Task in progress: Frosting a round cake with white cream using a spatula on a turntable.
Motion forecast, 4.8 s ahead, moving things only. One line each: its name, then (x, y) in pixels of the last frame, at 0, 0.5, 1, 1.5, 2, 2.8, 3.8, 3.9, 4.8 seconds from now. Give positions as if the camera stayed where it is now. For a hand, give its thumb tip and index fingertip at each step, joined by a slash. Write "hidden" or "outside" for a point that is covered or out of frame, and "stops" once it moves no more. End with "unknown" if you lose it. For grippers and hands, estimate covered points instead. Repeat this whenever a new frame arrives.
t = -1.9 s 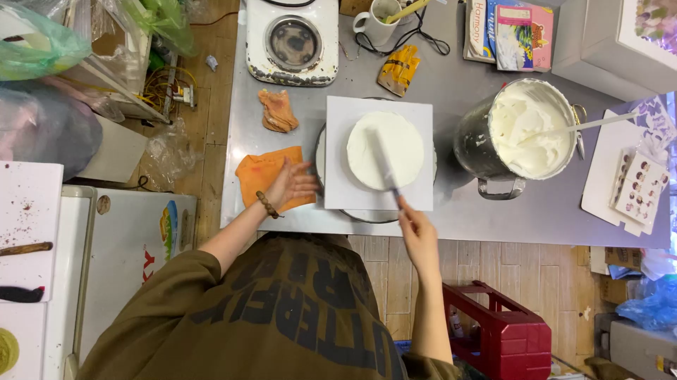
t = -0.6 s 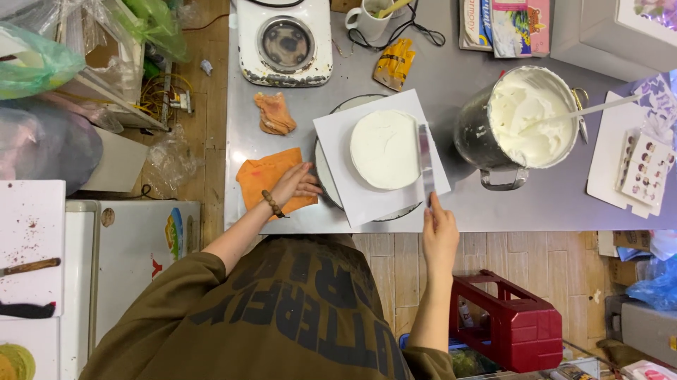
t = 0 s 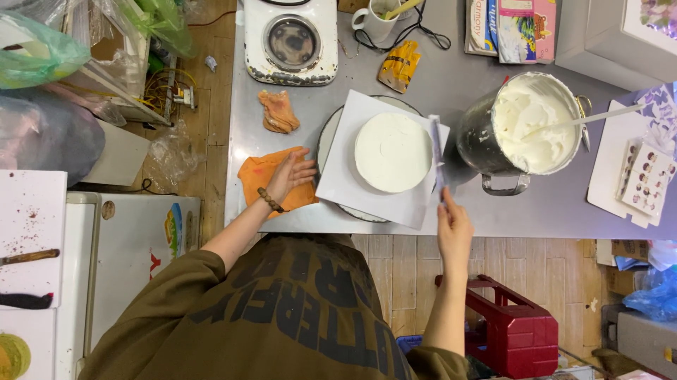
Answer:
icing spatula with pink handle: (440, 171) (494, 158) (474, 209) (521, 208) (495, 179) (424, 211) (428, 204) stops
flat orange cloth: (271, 179) (271, 179) (271, 179) (271, 179) (271, 179) (259, 181) (244, 183) (255, 180) (248, 184)
left hand: (290, 152)/(306, 150) (291, 153)/(307, 156) (320, 164)/(327, 165) (322, 151)/(324, 150) (323, 164)/(330, 169) (254, 177)/(251, 171) (265, 186)/(262, 177) (271, 175)/(266, 160) (269, 187)/(271, 179)
right hand: (442, 206)/(448, 189) (480, 191)/(494, 171) (457, 242)/(471, 226) (498, 240)/(518, 224) (491, 192)/(484, 196) (384, 228)/(393, 230) (309, 220)/(296, 210) (320, 224)/(304, 212) (276, 189)/(271, 189)

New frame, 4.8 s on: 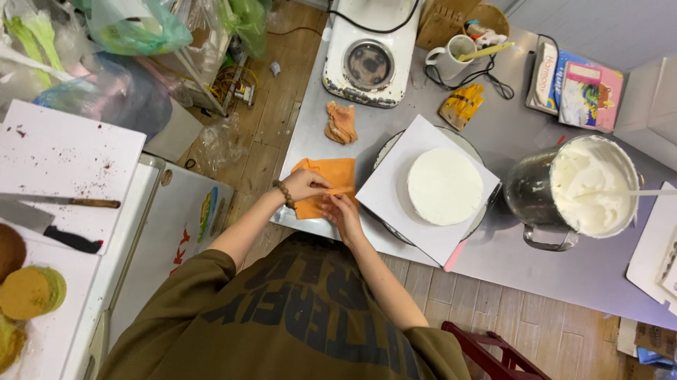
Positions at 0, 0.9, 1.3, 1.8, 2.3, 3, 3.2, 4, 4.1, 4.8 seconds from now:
flat orange cloth: (324, 185) (352, 193) (421, 239) hidden hidden hidden hidden hidden hidden hidden
left hand: (327, 193)/(330, 186) (312, 169)/(315, 161) (431, 284)/(446, 273) outside outside outside outside outside outside outside
right hand: (334, 196)/(329, 195) (318, 212)/(325, 185) (413, 301)/(412, 311) outside outside outside outside outside outside outside

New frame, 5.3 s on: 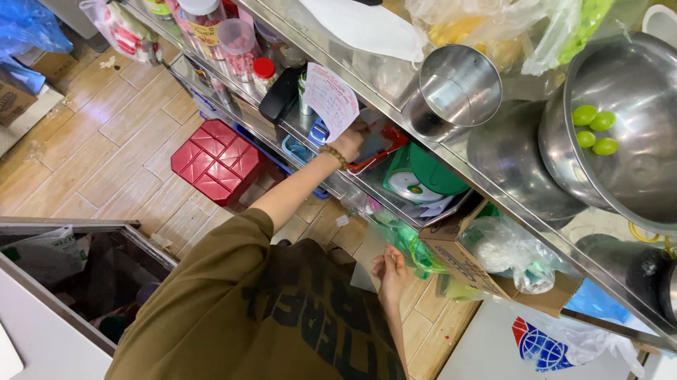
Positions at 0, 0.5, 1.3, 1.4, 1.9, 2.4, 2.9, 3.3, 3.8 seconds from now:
translucent plastic scraper: (372, 260) (374, 257) (377, 234) (377, 210) (346, 129) (379, 102) (379, 102) (379, 102) hidden
clear flexible plastic scraper: hidden hidden (354, 139) (348, 144) (312, 160) (376, 178) (376, 182) (332, 188) (216, 276)
left hand: (358, 140)/(372, 126) (358, 132)/(353, 128) (332, 132)/(333, 129) (326, 138)/(328, 138) (297, 147)/(301, 149) (321, 124)/(321, 119) (374, 117)/(391, 84) (309, 164)/(308, 172) (271, 338)/(290, 341)
right hand: (390, 250)/(386, 245) (392, 250)/(388, 246) (389, 231)/(406, 219) (385, 206)/(408, 188) (366, 121)/(364, 119) (382, 192)/(385, 185) (384, 195)/(385, 187) (348, 191)/(346, 184) (228, 267)/(238, 276)

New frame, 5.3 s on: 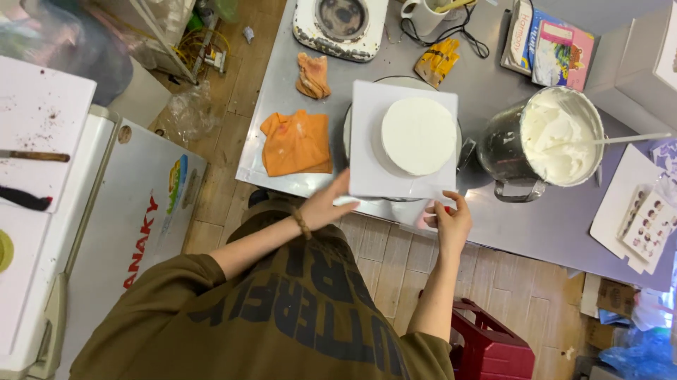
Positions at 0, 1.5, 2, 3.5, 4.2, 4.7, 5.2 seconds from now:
clear flexible plastic scraper: (418, 203) (414, 200) (416, 205) (415, 225) (481, 190) (461, 182) (431, 184)
left hand: (356, 199)/(346, 163) (376, 205)/(354, 155) (352, 158)/(350, 118) (334, 175)/(340, 142) (348, 204)/(345, 160) (350, 174)/(346, 167) (298, 139)/(333, 149)
right hand: (437, 203)/(443, 194) (426, 201)/(431, 189) (431, 202)/(434, 192) (433, 217)/(435, 206) (489, 202)/(493, 180) (456, 204)/(465, 195) (414, 204)/(419, 195)

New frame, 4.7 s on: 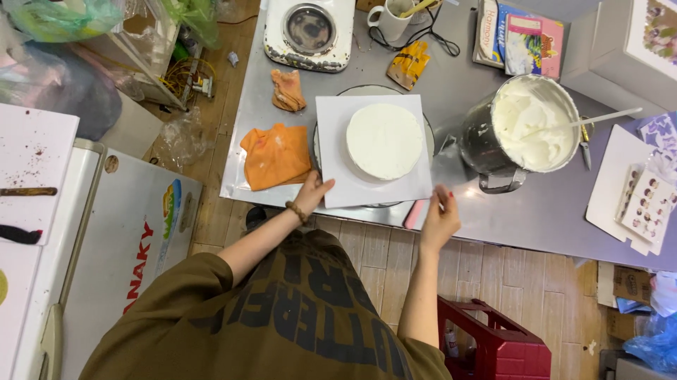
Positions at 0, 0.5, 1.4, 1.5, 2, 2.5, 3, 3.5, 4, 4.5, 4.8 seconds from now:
clear flexible plastic scraper: (441, 172) (410, 178) (389, 189) (390, 187) (390, 190) (416, 196) (398, 120) (382, 155) (388, 130) (378, 112) (387, 145)
left hand: (334, 179)/(331, 172) (278, 150)/(316, 156) (279, 145)/(325, 154) (292, 164)/(343, 181) (286, 158)/(332, 167) (270, 150)/(322, 157) (291, 172)/(336, 185) (283, 170)/(333, 183) (265, 158)/(310, 157) (264, 157)/(305, 157) (270, 161)/(313, 167)
right hand: (438, 194)/(446, 184) (396, 199)/(401, 189) (376, 207)/(379, 199) (377, 207)/(380, 198) (377, 210)/(379, 202) (409, 220)/(422, 211) (422, 123)/(413, 112) (395, 154)/(378, 147) (393, 144)/(382, 136) (390, 122)/(372, 110) (400, 156)/(384, 147)

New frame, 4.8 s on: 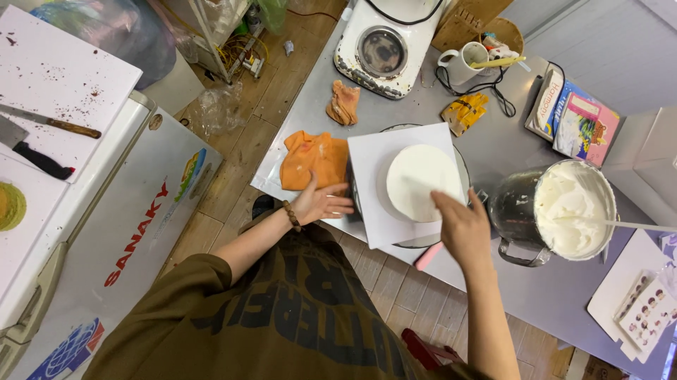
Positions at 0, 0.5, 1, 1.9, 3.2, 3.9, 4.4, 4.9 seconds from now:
clear flexible plastic scraper: (436, 196) (421, 200) (431, 174) (448, 161) (445, 158) (421, 168) (483, 231) (449, 227)
left hand: (311, 169)/(347, 186) (308, 161)/(338, 173) (305, 153)/(336, 157) (311, 166)/(338, 169) (309, 163)/(342, 170) (311, 168)/(343, 179) (318, 158)/(348, 171) (330, 185)/(362, 205)
right hand: (445, 210)/(432, 197) (432, 210)/(419, 199) (441, 192)/(425, 176) (453, 182)/(446, 168) (451, 174)/(440, 155) (439, 184)/(419, 169) (479, 255)/(487, 248) (440, 248)/(448, 238)

